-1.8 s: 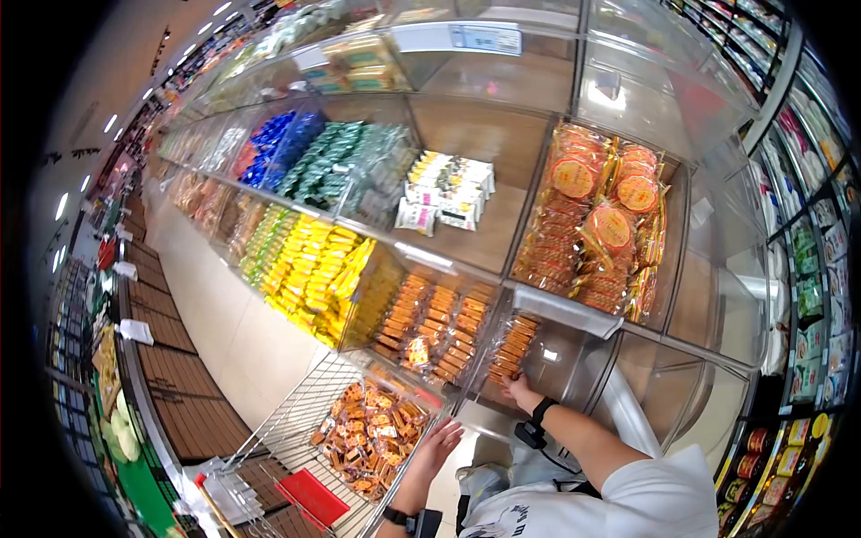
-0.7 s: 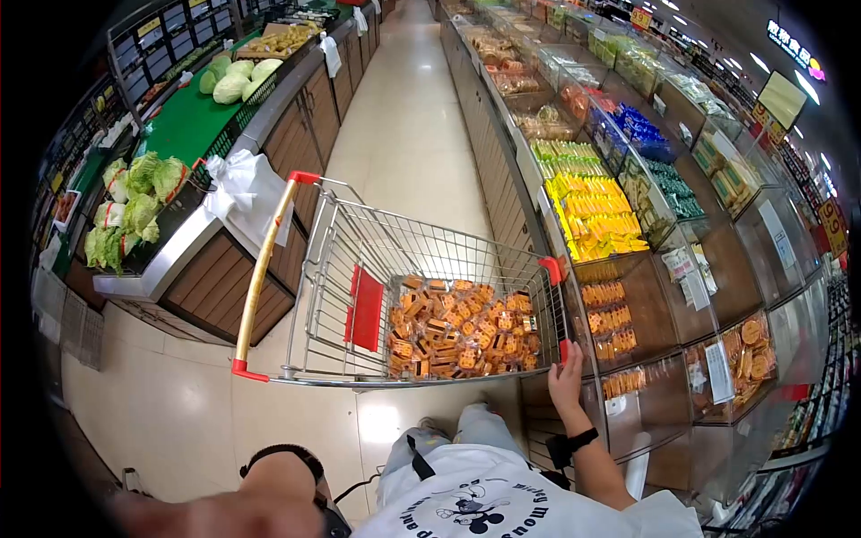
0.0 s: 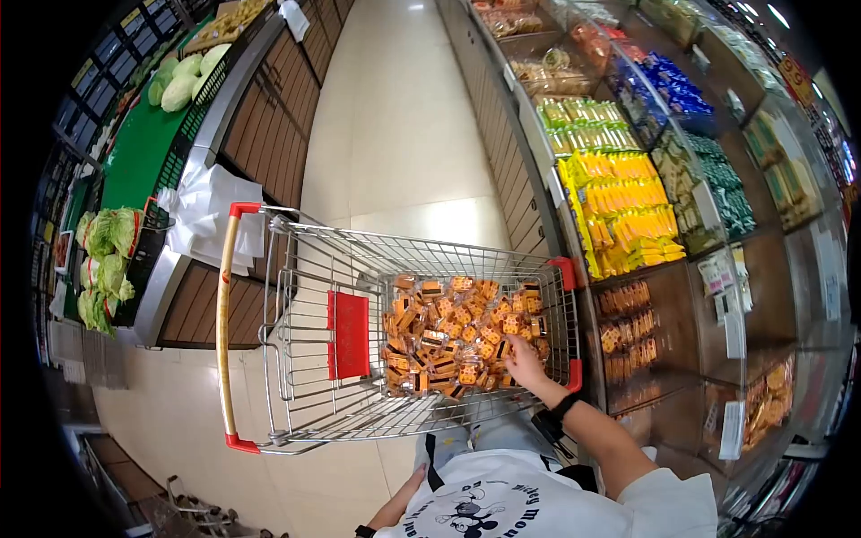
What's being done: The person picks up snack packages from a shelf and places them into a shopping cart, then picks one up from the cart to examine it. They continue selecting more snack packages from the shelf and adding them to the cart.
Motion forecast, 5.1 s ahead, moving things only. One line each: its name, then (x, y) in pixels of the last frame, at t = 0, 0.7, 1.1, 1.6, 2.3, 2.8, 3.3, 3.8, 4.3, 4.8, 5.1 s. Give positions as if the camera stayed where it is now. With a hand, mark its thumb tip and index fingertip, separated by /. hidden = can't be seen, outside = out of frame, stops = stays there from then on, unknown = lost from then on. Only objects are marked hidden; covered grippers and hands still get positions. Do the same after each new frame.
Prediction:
orange snack packet with black stripe: hidden hidden hidden (465, 372) (460, 363) (352, 453) (335, 516) (370, 526) outside (645, 486) (670, 463)
left hand: (422, 461)/(422, 460) (408, 464)/(406, 463) (395, 462)/(393, 458) (385, 506)/(382, 499) (374, 526)/(373, 518) (309, 475)/(318, 464) (290, 534)/(297, 533) (345, 533)/(347, 523) outside (642, 503)/(640, 501) (679, 469)/(678, 454)
right hand: (509, 356)/(513, 336) (473, 371)/(478, 362) (475, 378)/(477, 378) (468, 388)/(476, 383) (467, 363)/(472, 363) (370, 473)/(363, 467) outside outside outside (664, 519)/(685, 499) (680, 491)/(696, 481)

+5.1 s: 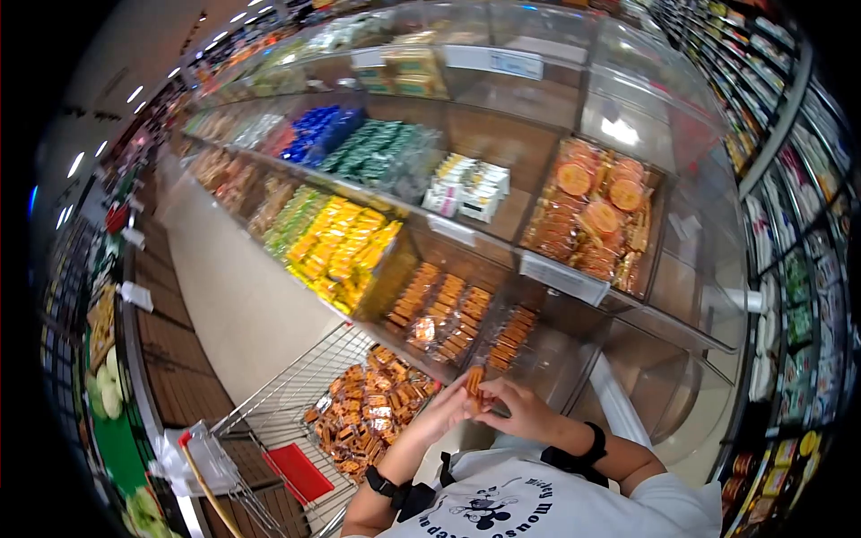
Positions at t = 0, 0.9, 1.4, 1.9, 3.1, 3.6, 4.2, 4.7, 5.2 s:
orange snack packet with black stripe: (475, 385) (497, 364) (494, 368) stops
orange snack packet with black stripe: hidden hidden hidden hidden (385, 386) (390, 386) (323, 367) (418, 375) (571, 416)
left hand: (461, 389)/(470, 373) (501, 363)/(510, 366) (498, 365)/(501, 361) (498, 375)/(500, 372) (336, 468)/(338, 465) (337, 478)/(339, 476) (314, 373)/(323, 360) (409, 391)/(400, 361) (542, 422)/(536, 392)
right hand: (485, 406)/(485, 386) (508, 364)/(507, 365) (506, 367)/(516, 358) (510, 362)/(510, 353) (387, 388)/(389, 379) (396, 393)/(395, 379) (336, 402)/(321, 392) (449, 390)/(451, 371) (602, 408)/(598, 394)

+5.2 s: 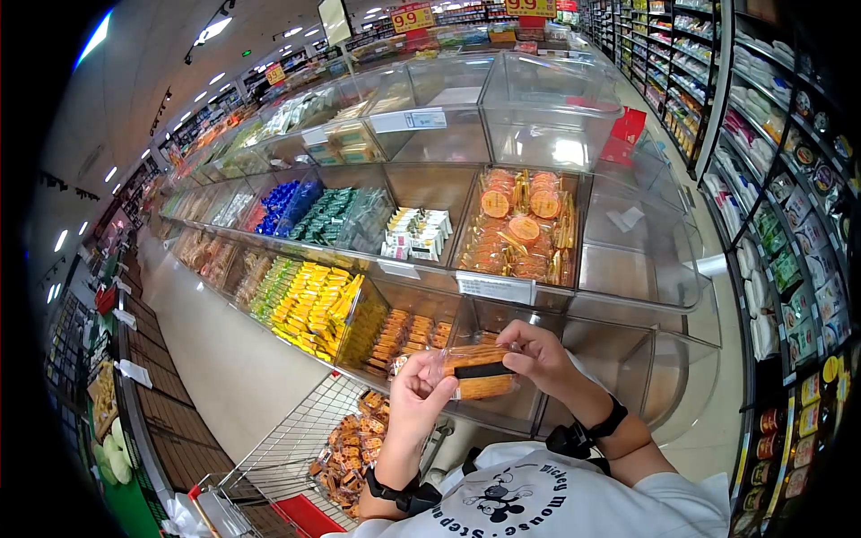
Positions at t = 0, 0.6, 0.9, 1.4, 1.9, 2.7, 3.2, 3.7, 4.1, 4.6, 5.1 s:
orange snack packet with black stripe: (478, 371) (456, 343) (437, 347) (472, 393) stops
left hand: (453, 379)/(442, 354) (434, 351)/(444, 336) (426, 355)/(423, 336) (467, 390)/(473, 388) (473, 389)/(479, 388) (469, 390)/(474, 387) (384, 471)/(388, 464) outside outside outside (311, 521)/(317, 519)
right hand: (501, 359)/(498, 350) (478, 376)/(468, 365) (481, 355)/(479, 333) (477, 396)/(482, 393) (476, 392)/(479, 389) (470, 396)/(476, 397) (467, 392)/(467, 393) (467, 387)/(464, 391) (381, 440)/(382, 447) (374, 451)/(376, 458) (371, 434)/(374, 436)

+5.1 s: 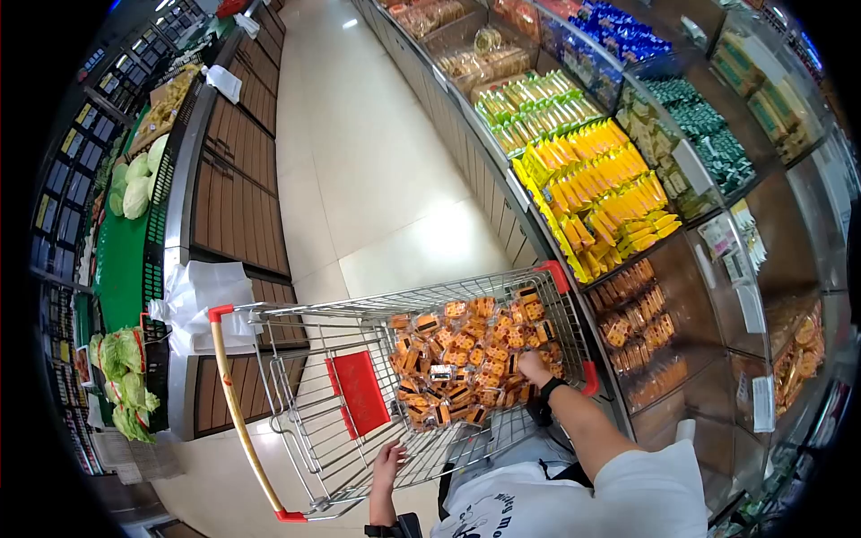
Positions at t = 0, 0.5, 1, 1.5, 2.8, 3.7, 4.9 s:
orange snack packet with black stripe: hidden (531, 332) (518, 335) (506, 332) outside outside (642, 411)
left hand: (396, 448)/(399, 442) (410, 450)/(412, 445) (416, 450)/(419, 446) (420, 447)/(422, 441) outside outside (651, 417)/(654, 413)
right hand: (518, 360)/(524, 369) (530, 325)/(530, 330) (520, 333)/(524, 332) (509, 334)/(512, 339) outside outside (633, 414)/(636, 414)

